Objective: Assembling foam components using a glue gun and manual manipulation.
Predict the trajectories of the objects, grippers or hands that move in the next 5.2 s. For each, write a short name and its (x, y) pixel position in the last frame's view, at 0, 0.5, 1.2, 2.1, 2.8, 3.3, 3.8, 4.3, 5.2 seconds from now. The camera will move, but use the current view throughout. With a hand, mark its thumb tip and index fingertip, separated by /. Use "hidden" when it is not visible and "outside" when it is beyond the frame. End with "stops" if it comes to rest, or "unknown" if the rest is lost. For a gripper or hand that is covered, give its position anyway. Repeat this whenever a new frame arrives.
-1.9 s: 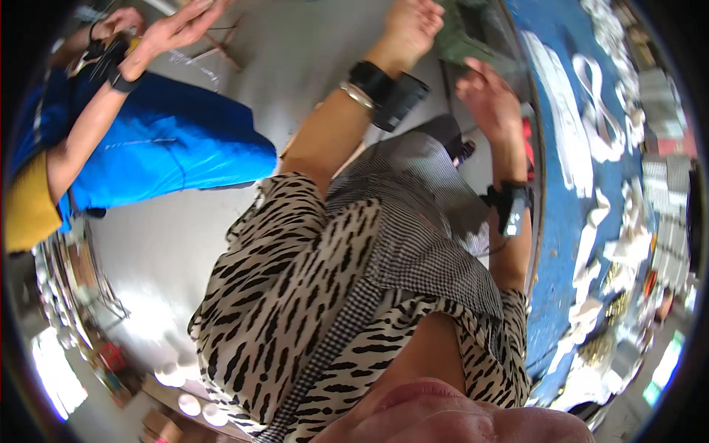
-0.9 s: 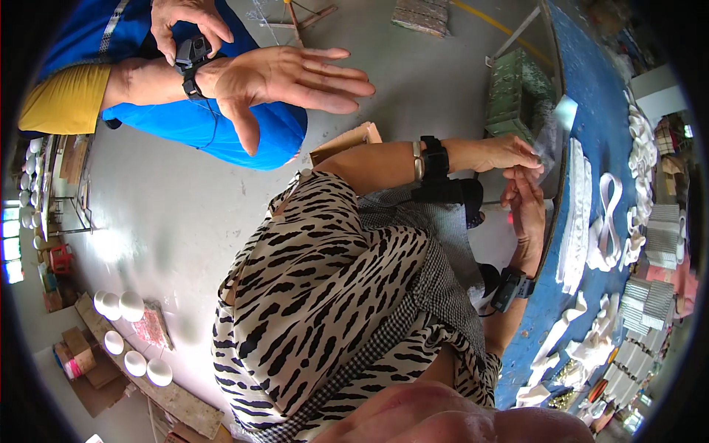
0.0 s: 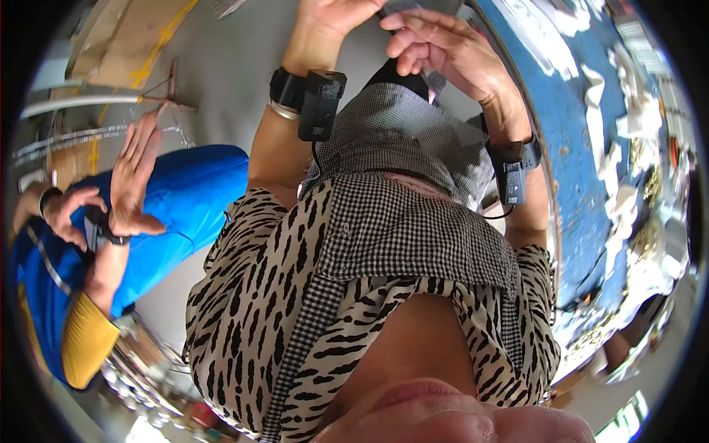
left hand: outside outside (597, 91)/(606, 112) (565, 89)/(565, 85) (576, 133)/(582, 138) (527, 128)/(552, 125) (547, 201)/(563, 191) (559, 272)/(555, 259) (573, 278)/(569, 262)
right hand: (414, 23)/(387, 28) (613, 122)/(572, 62) (646, 256)/(659, 207) (570, 267)/(562, 269) (598, 277)/(603, 268) (589, 267)/(592, 247) (612, 244)/(607, 240) (635, 185)/(635, 186) (646, 177)/(643, 169)

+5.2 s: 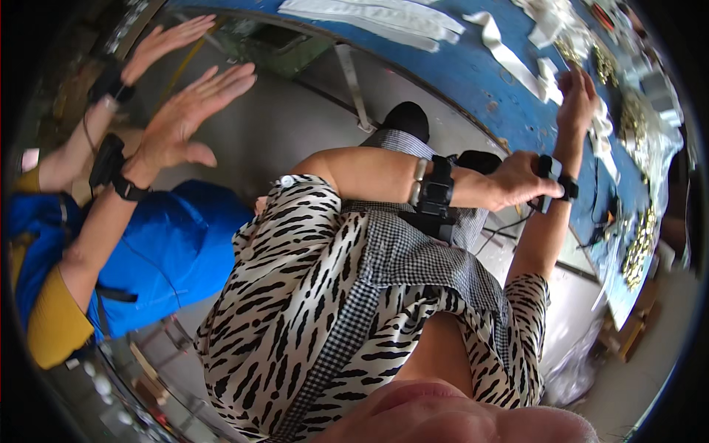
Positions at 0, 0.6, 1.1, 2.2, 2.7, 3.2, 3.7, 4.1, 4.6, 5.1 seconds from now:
left hand: (564, 196)/(555, 186) (576, 186)/(563, 179) (575, 203)/(568, 178) outside outside outside outside (531, 143)/(534, 155) (486, 116)/(489, 127) (409, 50)/(391, 12)
right hand: (575, 68)/(569, 64) (593, 66)/(585, 56) (608, 84)/(596, 72) (629, 84)/(594, 22) (612, 89)/(581, 48) (547, 36)/(500, 3) (562, 40)/outside (554, 18)/(535, 8) (468, 24)/(479, 10) (489, 39)/(506, 27)

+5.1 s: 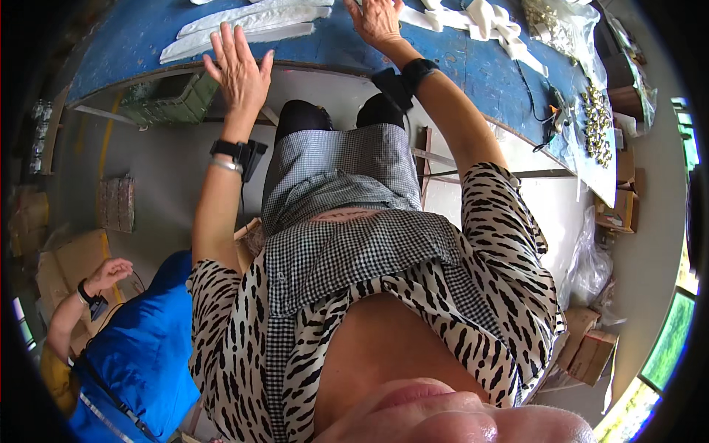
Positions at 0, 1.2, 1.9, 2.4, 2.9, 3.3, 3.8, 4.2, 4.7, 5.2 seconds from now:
left hand: (276, 49)/(242, 24) (197, 74)/(245, 52) (227, 193)/(233, 176) (223, 159)/(250, 157) (249, 157)/(291, 170) (306, 142)/(319, 148) (326, 120)/(335, 128) (392, 137)/(396, 132) (364, 139)/(368, 136) (357, 140)/(361, 138)
right hand: outside (459, 9)/outside (453, 9)/outside (447, 15)/(415, 5) (442, 16)/(410, 2) (401, 21)/(372, 13) (403, 22)/(382, 16) (398, 29)/(380, 23) (392, 29)/(376, 24) (394, 25)/(377, 20)

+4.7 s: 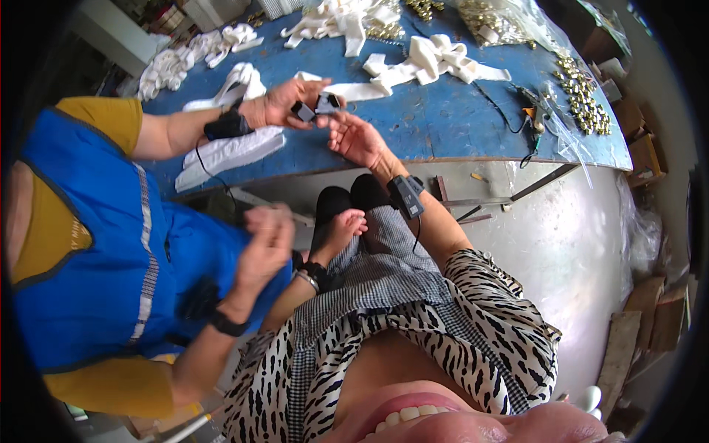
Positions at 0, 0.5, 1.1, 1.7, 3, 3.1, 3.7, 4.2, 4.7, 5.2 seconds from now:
left hand: (363, 219)/(367, 214) (361, 219)/(365, 216) (371, 226)/(370, 222) (368, 226)/(366, 222) (368, 226)/(366, 223) (368, 226)/(366, 224) (367, 226)/(365, 223) (366, 227)/(364, 224) (341, 216)/(345, 214) (342, 220)/(347, 219)
right hand: (346, 113)/(331, 116) (346, 109)/(330, 112) (346, 111)/(331, 113) (346, 114)/(331, 114) (346, 115)/(331, 116) (345, 115)/(331, 116) (344, 117)/(332, 118) (343, 117)/(331, 117) (360, 94)/(317, 91) (360, 89)/(301, 86)

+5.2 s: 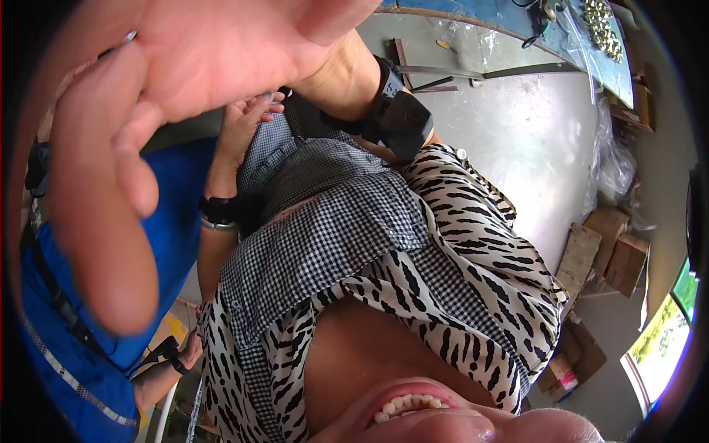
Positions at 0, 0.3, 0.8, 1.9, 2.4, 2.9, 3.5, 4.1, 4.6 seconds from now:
small dark hexagonal cap: hidden hidden hidden (157, 113) (163, 131) (143, 233) (201, 182) (197, 131) (202, 116)
small dark hexagonal cap: hidden hidden hidden (142, 111) (137, 183) (140, 223) (203, 172) (201, 145) (200, 110)
left hand: (269, 95)/(277, 92) (238, 87)/(252, 82) (156, 57)/(158, 44) (165, 80)/(172, 67) (173, 94)/(180, 80) (146, 212)/(144, 195) (207, 163)/(210, 151) (188, 109)/(205, 93) (187, 105)/(208, 88)

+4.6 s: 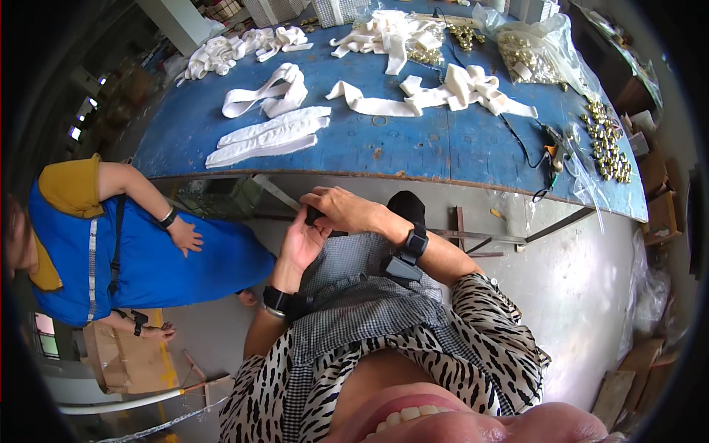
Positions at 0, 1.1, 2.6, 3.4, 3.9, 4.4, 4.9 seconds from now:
small dark hexagonal cap: (311, 217) (264, 199) (203, 237) (214, 243) (215, 235) (217, 226) (219, 217)
small dark hexagonal cap: (316, 212) (332, 182) (234, 224) (236, 224) (230, 227) (232, 220) (234, 214)
left hand: (301, 206)/(318, 202) (246, 191)/(265, 185) (190, 241)/(193, 220) (198, 241)/(203, 223) (199, 231)/(205, 218) (193, 218)/(203, 200) (199, 215)/(210, 194)
right hand: (322, 225)/(307, 200) (337, 169)/(317, 169) (237, 224)/(222, 213) (241, 230)/(229, 213) (232, 230)/(221, 217) (236, 223)/(223, 208) (240, 220)/(230, 202)

